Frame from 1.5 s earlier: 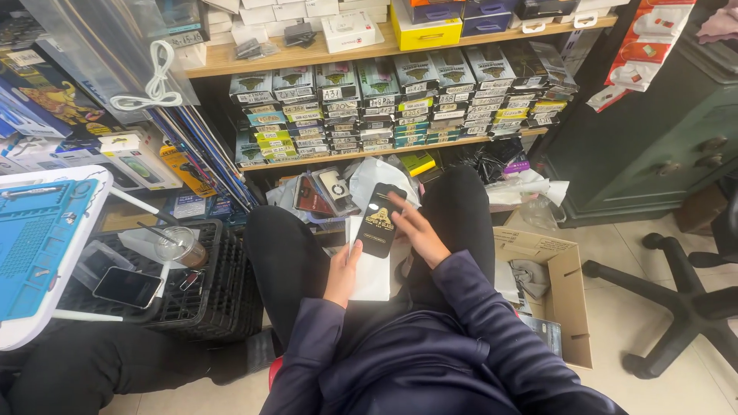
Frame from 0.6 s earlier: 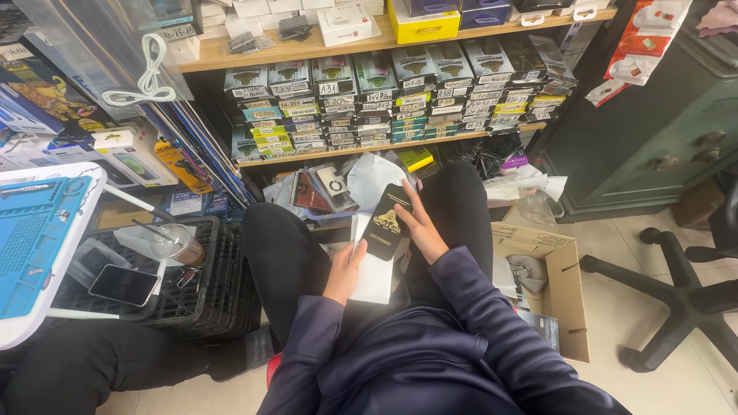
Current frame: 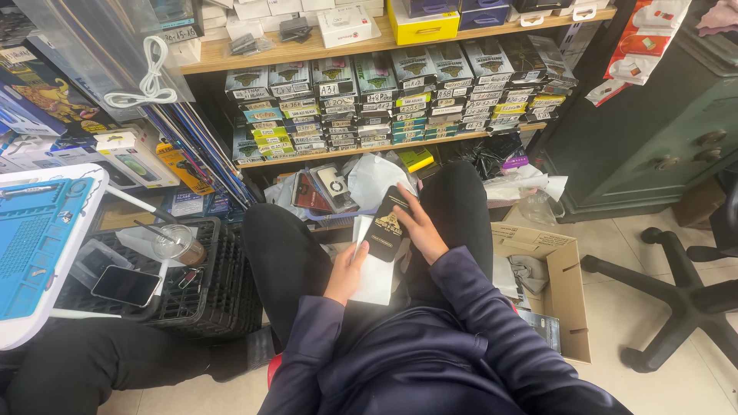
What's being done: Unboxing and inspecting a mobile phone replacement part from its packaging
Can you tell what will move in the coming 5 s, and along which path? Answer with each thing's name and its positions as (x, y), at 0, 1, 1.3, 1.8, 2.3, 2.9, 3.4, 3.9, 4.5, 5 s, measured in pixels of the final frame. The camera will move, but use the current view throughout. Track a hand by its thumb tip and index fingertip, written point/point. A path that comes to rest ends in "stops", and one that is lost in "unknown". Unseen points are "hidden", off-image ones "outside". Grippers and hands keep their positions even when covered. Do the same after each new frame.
black screen protector with gold logo: (389, 224) (362, 210) (370, 213) (369, 212) (388, 223) (387, 222) (379, 215) (375, 216) (382, 217) (386, 225)
stack of white paper sleeves: (372, 265) (358, 258) (364, 260) (362, 260) (373, 267) (372, 266) (367, 262) (365, 261) (368, 261) (370, 266)
left hand: (370, 239)/(375, 238) (349, 235)/(353, 233) (353, 236)/(360, 235) (351, 238)/(358, 235) (369, 240)/(375, 238) (368, 238)/(374, 237) (357, 235)/(365, 234) (353, 237)/(362, 236) (364, 237)/(370, 239) (364, 236)/(372, 241)
right hand: (392, 206)/(396, 182) (371, 249)/(356, 243) (385, 216)/(371, 211) (367, 249)/(353, 237) (399, 204)/(402, 179) (393, 209)/(391, 186) (373, 241)/(358, 237) (378, 227)/(369, 210) (394, 209)/(405, 187) (388, 211)/(386, 214)

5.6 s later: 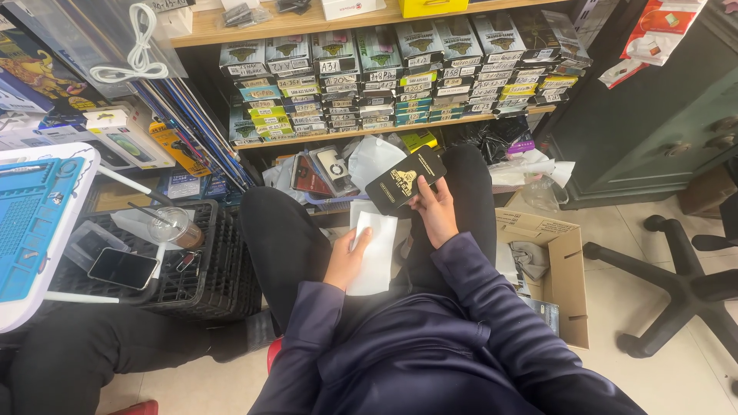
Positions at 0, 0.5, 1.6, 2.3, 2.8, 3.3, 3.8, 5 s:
black screen protector with gold logo: (406, 180) (387, 195) hidden hidden hidden hidden hidden hidden
stack of white paper sleeves: (367, 242) (368, 243) (356, 217) (362, 217) (357, 222) (359, 223) (358, 220) (376, 239)
single white paper sleeve: (372, 254) (374, 253) (366, 245) (372, 241) (367, 243) (368, 244) (367, 242) (544, 230)
left hand: (373, 227)/(375, 234) (373, 224)/(379, 232) (365, 218)/(366, 222) (322, 213)/(315, 203) (156, 279)/(132, 267) (161, 279)/(140, 265) (150, 268)/(131, 258) (369, 222)/(366, 223)
right hand: (418, 177)/(418, 173) (391, 190)/(388, 181) (356, 217)/(367, 192) (367, 216)/(369, 206) (365, 221)/(361, 214) (366, 221)/(363, 215) (365, 220)/(360, 213) (564, 232)/(565, 234)

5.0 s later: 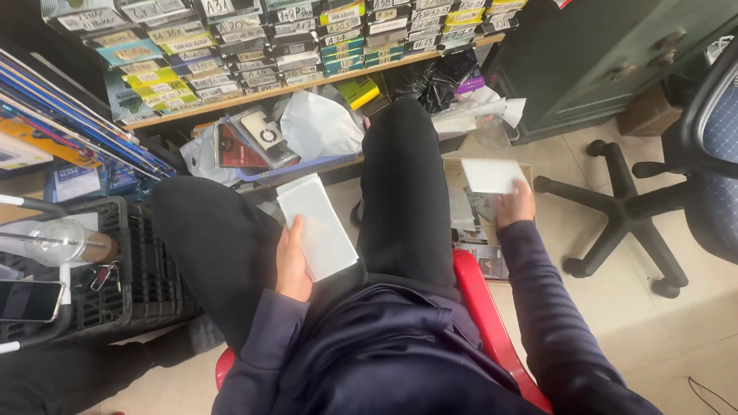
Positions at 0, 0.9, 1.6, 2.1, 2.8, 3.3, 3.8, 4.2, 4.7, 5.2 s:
black screen protector with gold logo: hidden hidden hidden hidden hidden hidden hidden (352, 175) (342, 164) (367, 150)
stack of white paper sleeves: (317, 227) (317, 230) (317, 226) (311, 227) (327, 224) (329, 224) (332, 224) (335, 223) (332, 220) (328, 220)
left hand: (304, 211)/(303, 209) (307, 211)/(303, 211) (317, 210)/(302, 205) (302, 213)/(270, 196) (325, 215)/(329, 211) (327, 216)/(326, 214) (331, 218)/(332, 217) (334, 219)/(334, 225) (329, 210)/(331, 219) (321, 209)/(321, 207)
right hand: (512, 177)/(513, 178) (454, 191)/(457, 190) (322, 200)/(328, 174) (352, 167)/(355, 152) (353, 164)/(344, 171) (342, 171)/(338, 165) (336, 178)/(337, 189) (353, 154)/(351, 164) (343, 163)/(348, 180) (371, 133)/(371, 148)

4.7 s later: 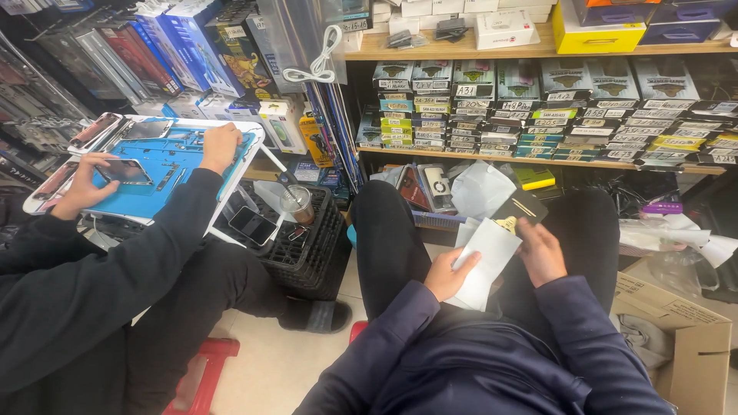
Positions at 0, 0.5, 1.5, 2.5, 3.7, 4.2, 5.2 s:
black screen protector with gold logo: (515, 218) (542, 215) (492, 222) (495, 235) (489, 231) (482, 221) (486, 223)
stack of white paper sleeves: (480, 264) (474, 263) (461, 265) (463, 271) (461, 267) (455, 263) (462, 264)
left hand: (482, 254)/(477, 263) (474, 251)/(471, 251) (459, 242)/(455, 238) (468, 246)/(458, 243) (462, 240)/(455, 238) (454, 241)/(449, 237) (456, 239)/(450, 236)
right hand: (517, 218)/(516, 232) (552, 203)/(546, 215) (476, 255)/(462, 243) (504, 228)/(518, 203) (510, 224)/(519, 205) (479, 245)/(461, 244) (506, 226)/(503, 209)

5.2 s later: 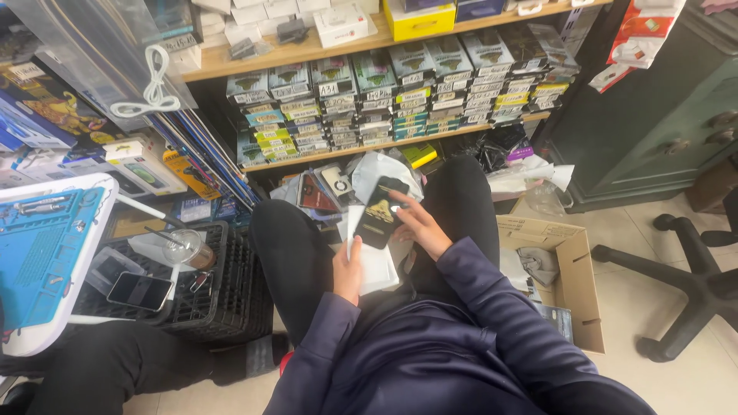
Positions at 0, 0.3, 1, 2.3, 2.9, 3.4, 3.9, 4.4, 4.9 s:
right hand: (398, 209)/(392, 194) (390, 217)/(384, 203) (388, 219)/(381, 203) (397, 211)/(400, 190) (404, 206)/(409, 184) (377, 234)/(363, 235) (373, 249)/(361, 251) (395, 211)/(398, 188) (395, 210)/(396, 188)

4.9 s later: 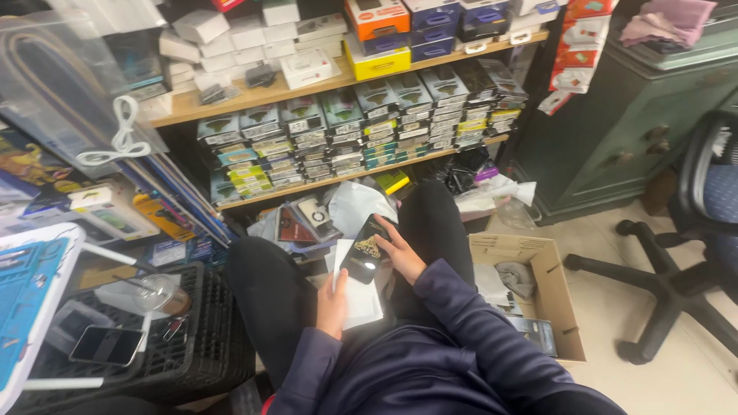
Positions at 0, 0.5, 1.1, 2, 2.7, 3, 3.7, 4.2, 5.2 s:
black screen protector with gold logo: (367, 249) (366, 243) (367, 244) (372, 248) (364, 241) (362, 243) (357, 240) (351, 240) (361, 242)
left hand: (348, 264)/(340, 266) (342, 269)/(351, 267) (342, 271)/(348, 265) (348, 270)/(358, 269) (343, 264)/(338, 266) (344, 259)/(339, 262) (338, 264)/(333, 262) (336, 265)/(331, 264) (338, 269)/(345, 265)
right hand: (373, 236)/(373, 214) (362, 260)/(347, 252) (360, 271)/(341, 264) (376, 238)/(374, 214) (359, 264)/(348, 254) (366, 247)/(358, 238) (361, 255)/(350, 260) (356, 271)/(341, 269) (365, 247)/(352, 237)

